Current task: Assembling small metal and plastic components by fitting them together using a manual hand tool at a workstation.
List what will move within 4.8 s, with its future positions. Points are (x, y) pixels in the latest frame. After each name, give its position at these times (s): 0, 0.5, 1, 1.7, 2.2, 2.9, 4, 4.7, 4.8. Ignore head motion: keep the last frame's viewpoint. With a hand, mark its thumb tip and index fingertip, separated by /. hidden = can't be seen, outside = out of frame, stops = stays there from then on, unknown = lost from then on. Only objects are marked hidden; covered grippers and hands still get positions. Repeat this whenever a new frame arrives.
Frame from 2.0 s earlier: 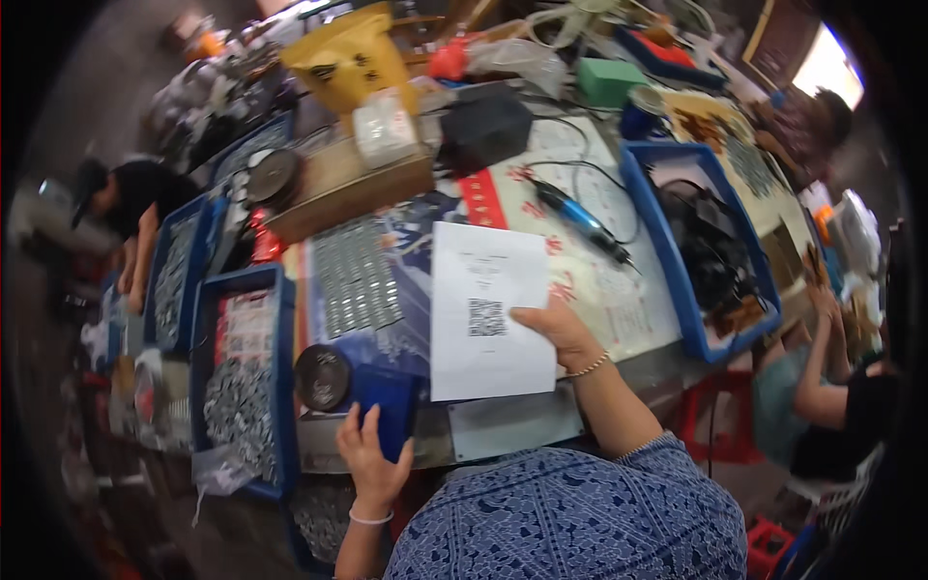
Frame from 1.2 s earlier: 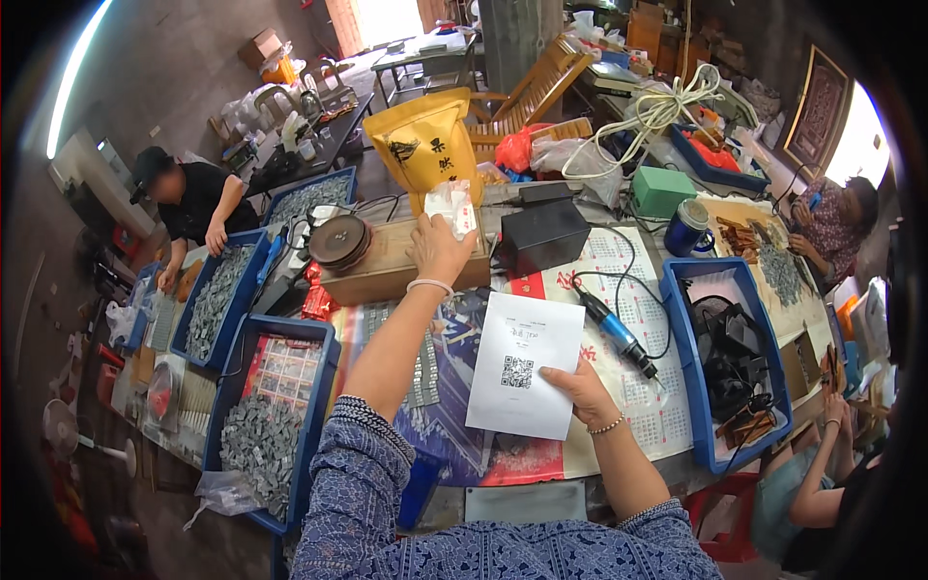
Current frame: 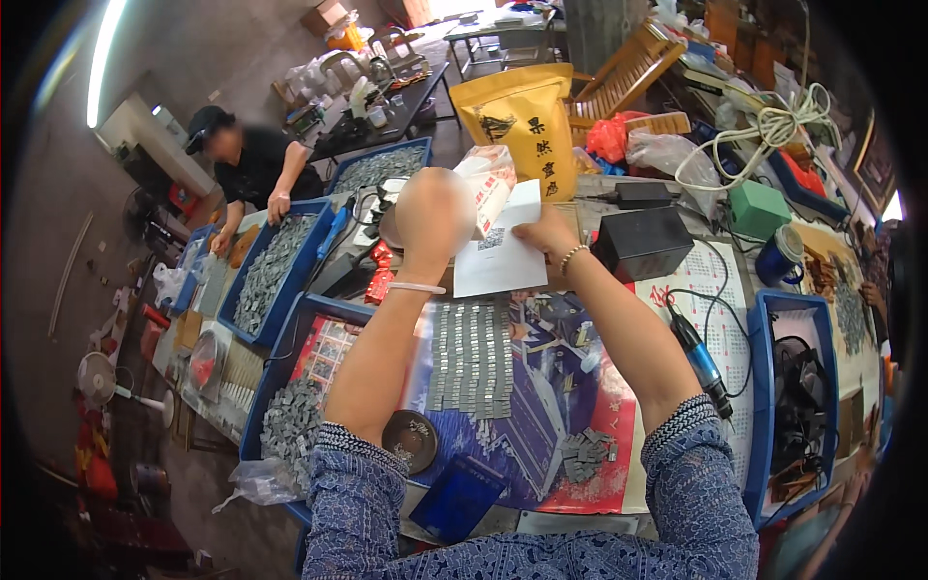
white paper sheet with QR code: (502, 244) (514, 247) (514, 244) (522, 263) (504, 265) stops
white and red tissue pack: (486, 187) (500, 209) (494, 207) (532, 198) (559, 206) (552, 218) stops
small dark blue box: (458, 499) (458, 499) (458, 499) (458, 499) (458, 499) (467, 492) (486, 224) (493, 214) (491, 214)
left hand: (449, 181)/(441, 185) (478, 208)/(471, 206) (476, 213)/(470, 212) (510, 201)/(502, 201) (563, 218)/(556, 214) (491, 521)/(468, 473) (501, 243)/(466, 201) (509, 227)/(480, 194) (512, 223)/(477, 190)
right hand: (513, 230)/(527, 215) (528, 222)/(542, 210) (528, 226)/(540, 212) (539, 219)/(548, 212) (584, 201)/(574, 213) (586, 190)/(579, 200) (593, 477)/(584, 451) (599, 514)/(590, 497) (599, 517)/(590, 501)

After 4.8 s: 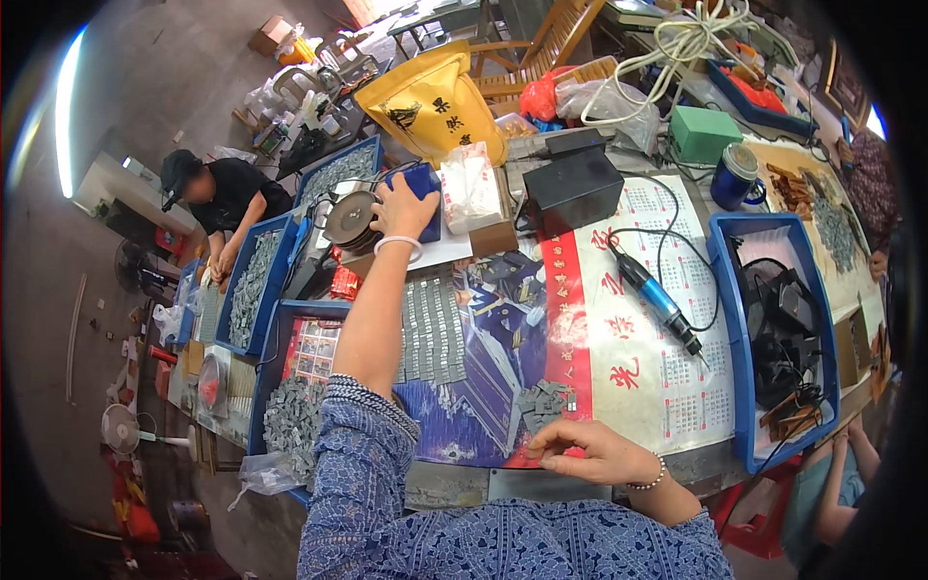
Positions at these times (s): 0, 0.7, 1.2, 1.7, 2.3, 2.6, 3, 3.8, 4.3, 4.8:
left hand: (435, 199)/(399, 177) outside (434, 535)/(437, 533) (474, 525)/(475, 514) (503, 516)/(504, 509) (511, 518)/(518, 504) (388, 509)/(385, 499) (312, 407)/(314, 402) (353, 357)/(353, 348) (348, 351)/(354, 346)
right hand: (546, 464)/(536, 448) (503, 524)/(500, 511) (482, 513)/(481, 501) (482, 515)/(479, 511) (507, 506)/(505, 506) (520, 500)/(517, 501) (508, 492)/(505, 490) (444, 519)/(441, 517) (416, 546)/(417, 545) (444, 555)/(445, 556)

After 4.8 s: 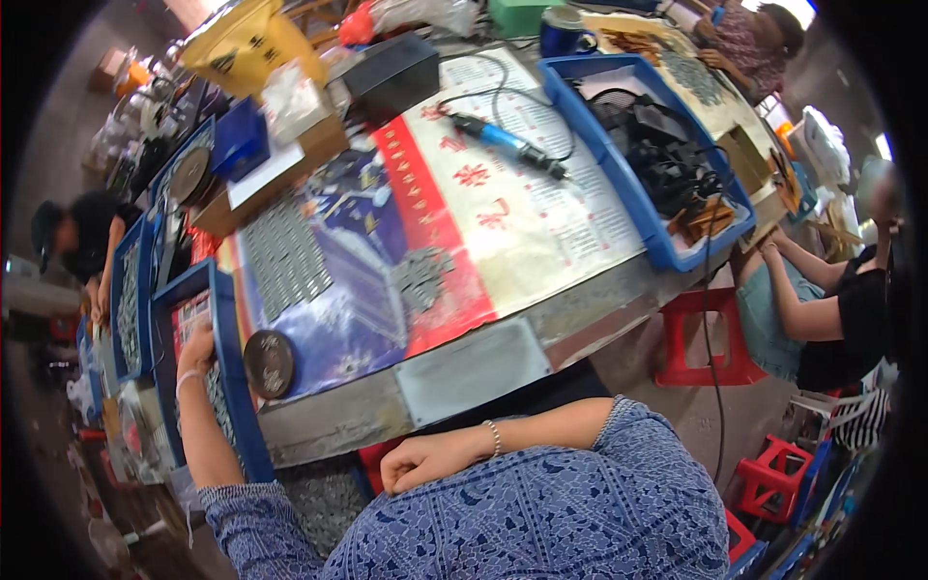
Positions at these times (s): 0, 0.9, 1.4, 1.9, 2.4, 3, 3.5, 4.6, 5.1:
yellow-handled screwdriver: hidden (185, 329) (393, 443) (444, 469) (465, 425) (461, 424) (464, 467) hidden (466, 407)
left hand: (230, 321)/(235, 315) (180, 335)/(179, 327) (368, 457)/(361, 442) (437, 474)/(428, 448) (456, 458)/(459, 437) (481, 462)/(493, 445) (457, 482)/(457, 474) outside outside
right hand: (399, 492)/(402, 494) (423, 514)/(422, 513) (439, 476)/(415, 470) (459, 472)/(444, 459) (462, 433)/(452, 435) (461, 404)/(452, 418) (473, 471)/(462, 462) (463, 419)/(476, 422) (468, 418)/(480, 419)

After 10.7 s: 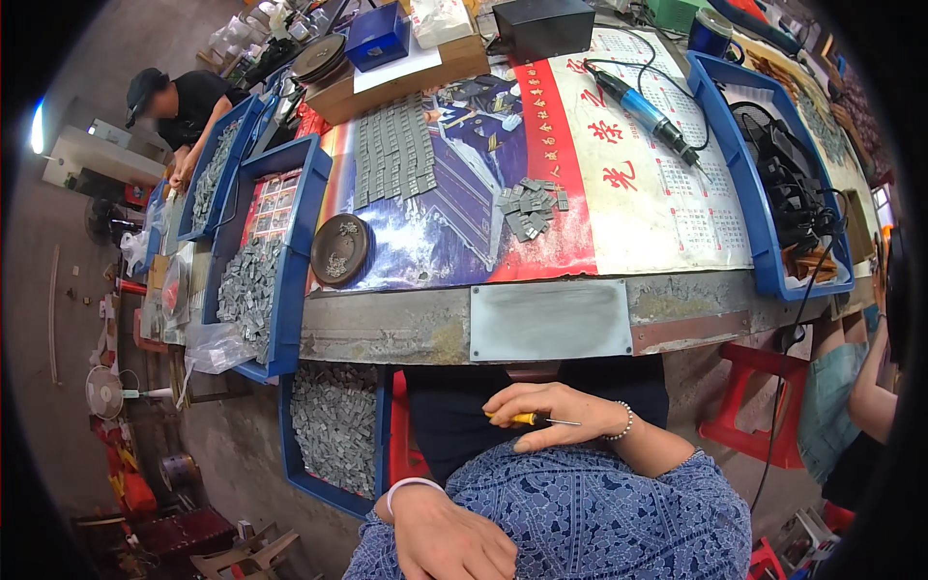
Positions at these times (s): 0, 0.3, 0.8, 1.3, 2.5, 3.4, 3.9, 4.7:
yellow-handled screwdriver: (529, 419) (530, 407) (546, 405) (524, 411) hidden (538, 390) (533, 382) (528, 381)
left hand: outside (427, 449)/(462, 428) (484, 208)/(484, 191) (508, 199)/(501, 177) (532, 336)/(522, 327) (503, 198)/(498, 178) (509, 217)/(513, 196) (513, 232)/(505, 217)
right hand: (517, 450)/(501, 423) (536, 430)/(502, 412) (528, 391)/(529, 406) (509, 425)/(512, 430) (469, 460)/(434, 404) (521, 404)/(517, 398) stops

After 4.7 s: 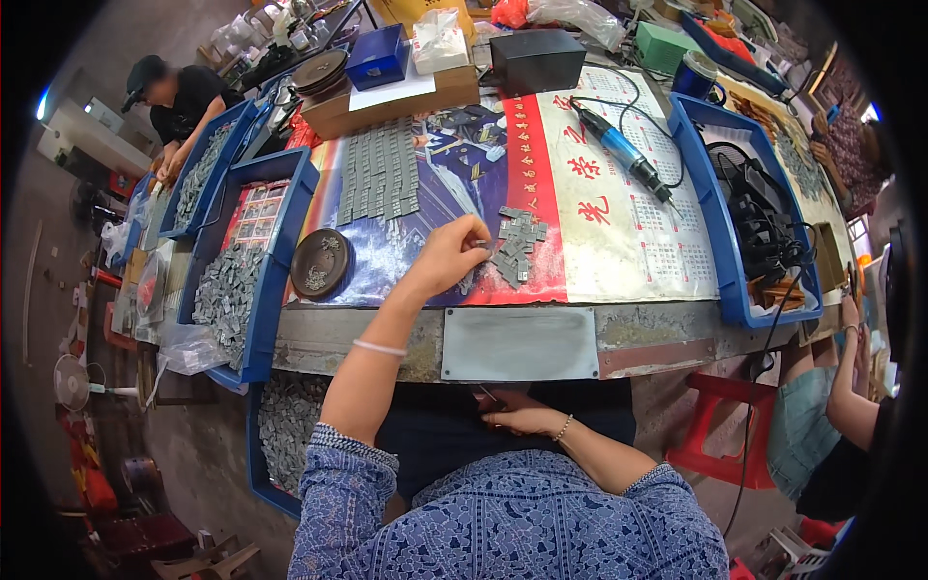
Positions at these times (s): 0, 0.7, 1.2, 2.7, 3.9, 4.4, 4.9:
yellow-handled screwdriver: (496, 402) (494, 430) (480, 433) (481, 427) (467, 425) (464, 424) (455, 418)
small grey metal piece: (484, 245) (426, 416) (430, 409) (433, 405) stops
left hand: (490, 255)/(484, 241) (431, 420)/(434, 407) stops
right hand: (486, 419)/(483, 412) (494, 445)/(487, 417) (486, 445)/(474, 423) (483, 436)/(473, 415) (466, 436)/(458, 414) (469, 436)/(462, 414) (473, 441)/(457, 413)

